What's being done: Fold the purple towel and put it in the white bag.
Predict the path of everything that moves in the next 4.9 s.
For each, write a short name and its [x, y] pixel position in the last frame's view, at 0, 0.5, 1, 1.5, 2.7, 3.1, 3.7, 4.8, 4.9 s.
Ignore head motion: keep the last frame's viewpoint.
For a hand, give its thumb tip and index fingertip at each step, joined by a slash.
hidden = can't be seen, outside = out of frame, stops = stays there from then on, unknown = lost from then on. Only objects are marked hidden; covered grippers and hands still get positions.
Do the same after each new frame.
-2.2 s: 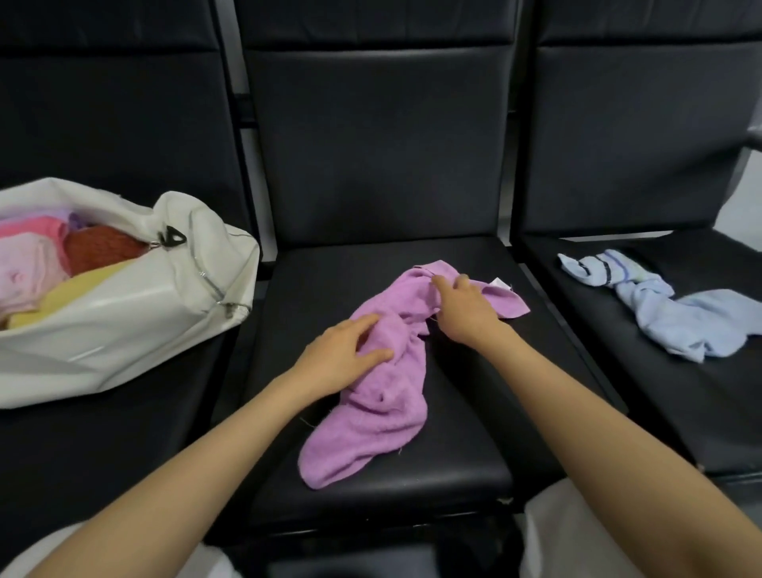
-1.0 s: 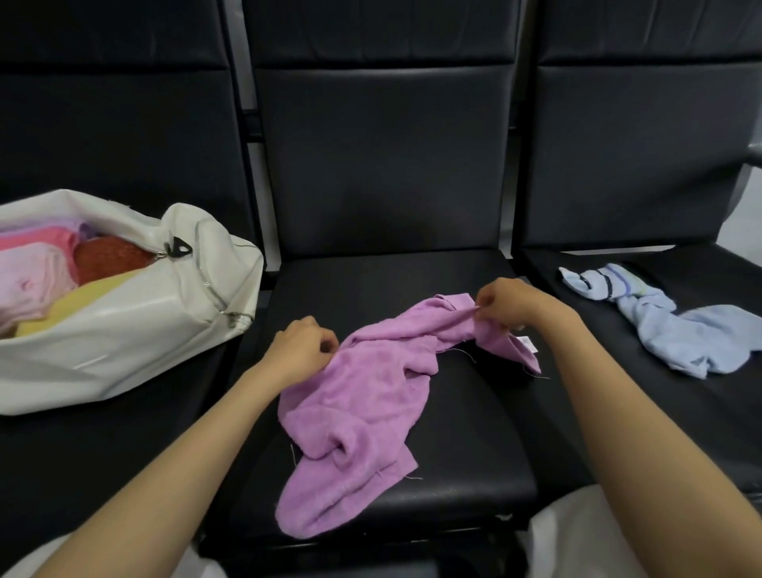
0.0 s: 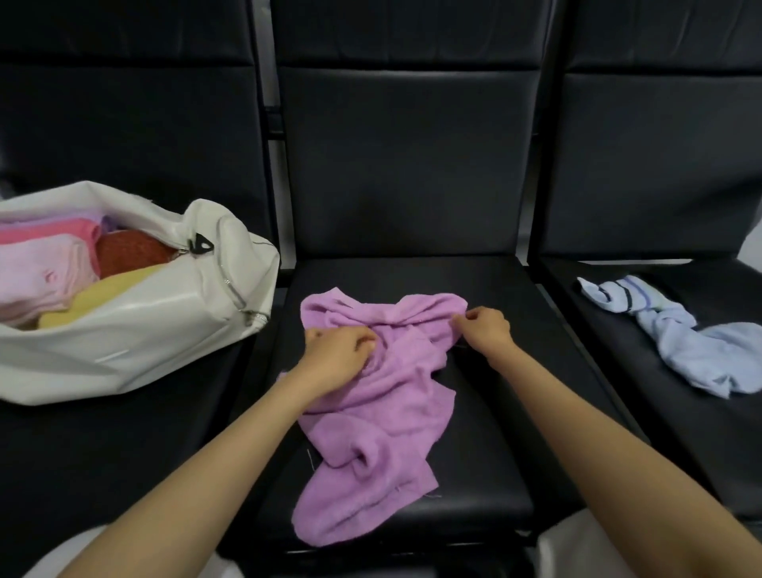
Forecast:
purple towel: [383, 399] [386, 402] [387, 387] [382, 391] [375, 416] [373, 416] [411, 320] [402, 337] [406, 351]
left hand: [367, 335]/[378, 345] [342, 300]/[336, 289] [336, 272]/[332, 273] [291, 277]/[291, 278] [279, 346]/[278, 356] [292, 337]/[290, 343] [195, 112]/[217, 97] [326, 239]/[309, 214] [334, 261]/[310, 232]
right hand: [455, 317]/[457, 329] [455, 301]/[471, 321] [472, 276]/[478, 283] [482, 354]/[485, 348] [476, 406]/[475, 397] [474, 403]/[467, 395] [690, 109]/[657, 91] [501, 225]/[482, 214] [489, 255]/[475, 244]

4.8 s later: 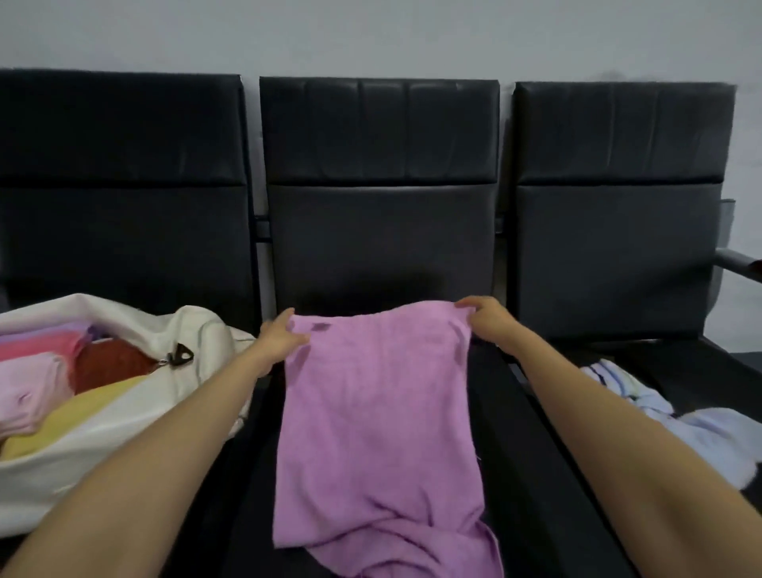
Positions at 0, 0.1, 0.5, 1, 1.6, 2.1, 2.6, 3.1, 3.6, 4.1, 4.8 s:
purple towel: [381, 441] [386, 455] [386, 477] [386, 472] [386, 468] [384, 470] [388, 437] [391, 447] [399, 442] [374, 455] [381, 471]
left hand: [305, 342]/[290, 316] [314, 362]/[291, 333] [295, 478]/[277, 484] [271, 430]/[272, 436] [289, 472]/[278, 444] [291, 466]/[278, 444] [259, 396]/[263, 384] [316, 462]/[284, 487] [271, 413]/[278, 410] [282, 441]/[270, 445] [297, 465]/[295, 471]
right hand: [471, 325]/[453, 314] [463, 352]/[450, 340] [471, 451]/[488, 452] [474, 417]/[476, 416] [441, 454]/[471, 447] [448, 412]/[466, 418] [505, 381]/[508, 369] [469, 436]/[488, 448] [495, 394]/[503, 399] [480, 440]/[493, 446] [470, 459]/[502, 421]

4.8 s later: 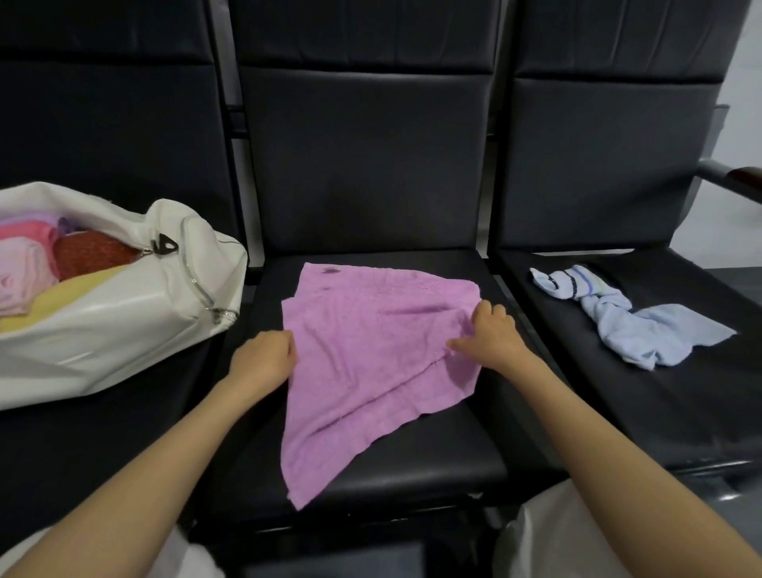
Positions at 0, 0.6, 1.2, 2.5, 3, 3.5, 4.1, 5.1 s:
purple towel: [369, 352] [375, 357] [378, 365] [402, 303] [402, 216] [387, 459] [392, 360] [390, 365]
left hand: [291, 347]/[289, 352] [287, 352]/[278, 332] [269, 439]/[271, 433] [190, 183]/[231, 169] [170, 87]/[190, 39] [220, 323]/[242, 299] [288, 238]/[296, 224] [296, 267]/[293, 267]
right hand: [450, 341]/[481, 310] [494, 353]/[514, 323] [499, 402]/[497, 397] [616, 162]/[583, 168] [629, 82]/[601, 41] [539, 284]/[523, 274] [508, 265]/[492, 255] [471, 293]/[477, 289]

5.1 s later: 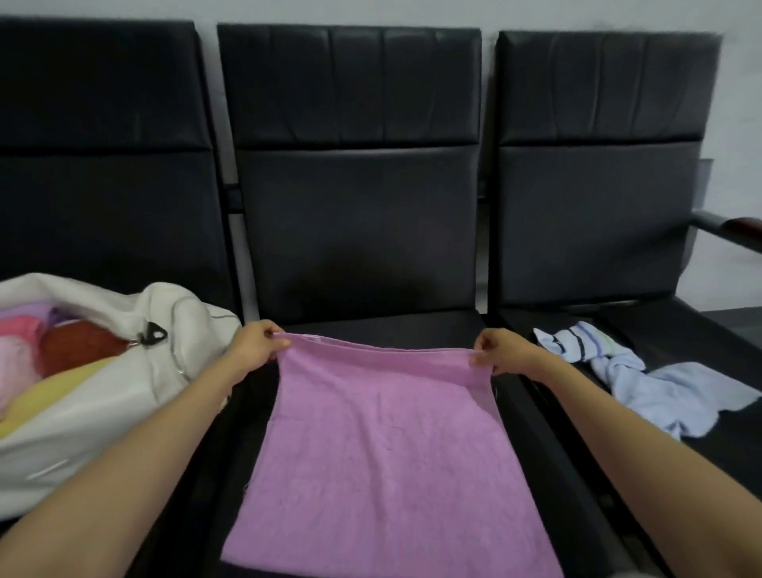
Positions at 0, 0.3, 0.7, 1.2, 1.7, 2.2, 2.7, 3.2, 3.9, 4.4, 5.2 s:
purple towel: [388, 459] [375, 368] [369, 348] [405, 524] [368, 351] [381, 519] [376, 477] [371, 469] [371, 469] [361, 458] [396, 458]
left hand: [289, 342]/[285, 342] [226, 224]/[225, 218] [156, 199]/[116, 193] [153, 241]/[180, 240] [219, 303]/[222, 289] [259, 496]/[261, 475] [266, 449]/[269, 428] [350, 442]/[339, 409] [313, 432]/[311, 407] [261, 427]/[242, 434] [414, 409]/[416, 373]
right hand: [473, 362]/[479, 358] [539, 220]/[530, 215] [626, 151]/[625, 142] [615, 218]/[574, 225] [518, 248]/[504, 244] [500, 456]/[488, 447] [478, 412]/[465, 401] [391, 425]/[395, 399] [403, 430]/[398, 393] [392, 482]/[382, 423] [439, 416]/[431, 416]

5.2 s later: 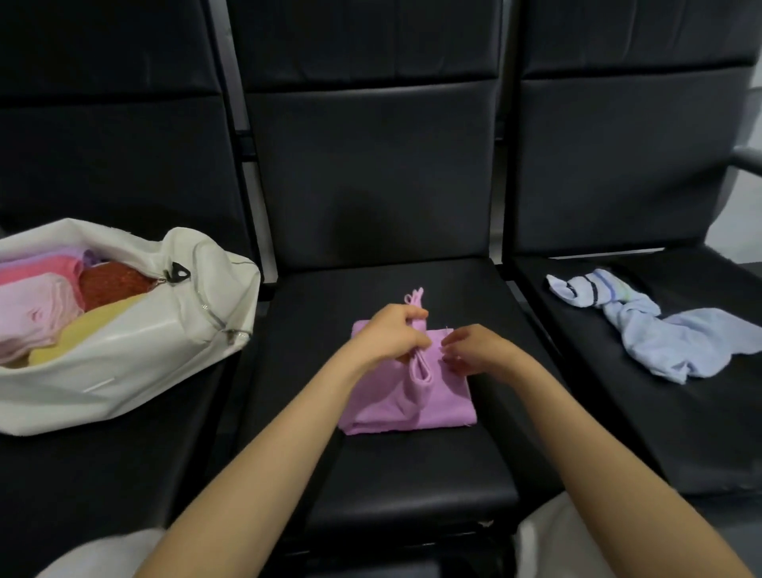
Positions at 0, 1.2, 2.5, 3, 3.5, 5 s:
purple towel: [405, 384] [415, 375] [383, 362] [379, 343] [375, 343] [0, 270]
left hand: [422, 342]/[425, 311] [406, 364]/[400, 339] [340, 355]/[326, 342] [336, 353]/[332, 317] [330, 352]/[324, 336] outside
right hand: [447, 353]/[440, 353] [443, 332]/[443, 303] [415, 338]/[426, 329] [415, 344]/[408, 298] [414, 336]/[417, 320] [79, 256]/[59, 252]

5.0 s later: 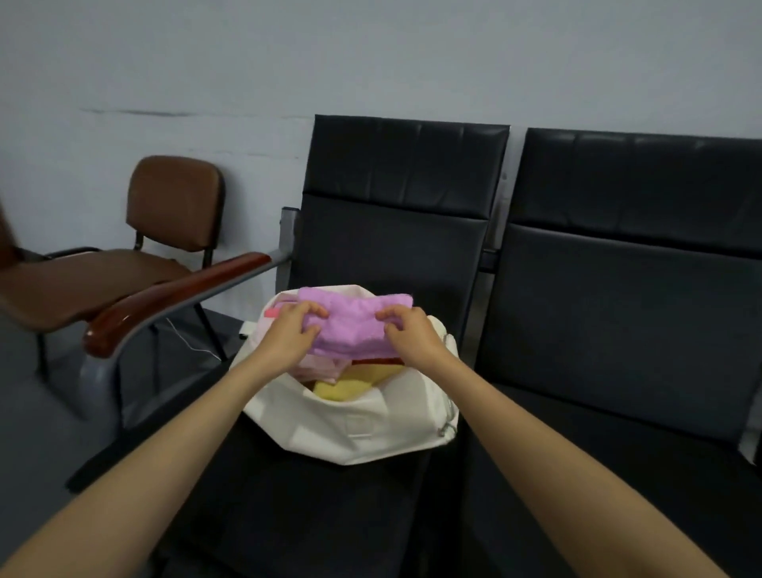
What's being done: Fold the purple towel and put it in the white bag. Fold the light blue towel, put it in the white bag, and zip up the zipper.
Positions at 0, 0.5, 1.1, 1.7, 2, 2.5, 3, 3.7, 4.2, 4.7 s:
purple towel: [351, 323] [381, 325] [366, 326] [373, 319] [374, 321] [377, 327] [362, 324] hidden hidden hidden
white zippered bag: [345, 384] [345, 384] [343, 383] [346, 375] [346, 376] [344, 380] [337, 361] stops
left hand: [313, 324]/[326, 316] [376, 309]/[381, 316] [377, 319]/[365, 325] [405, 306]/[406, 334] [400, 318]/[402, 332] [365, 307]/[368, 304] [428, 331]/[423, 313] outside outside outside
right hand: [390, 326]/[373, 317] [403, 319]/[400, 297] [403, 315]/[404, 307] [430, 304]/[430, 315] [429, 304]/[430, 313] [421, 318]/[423, 309] [487, 334]/[489, 311] outside outside outside

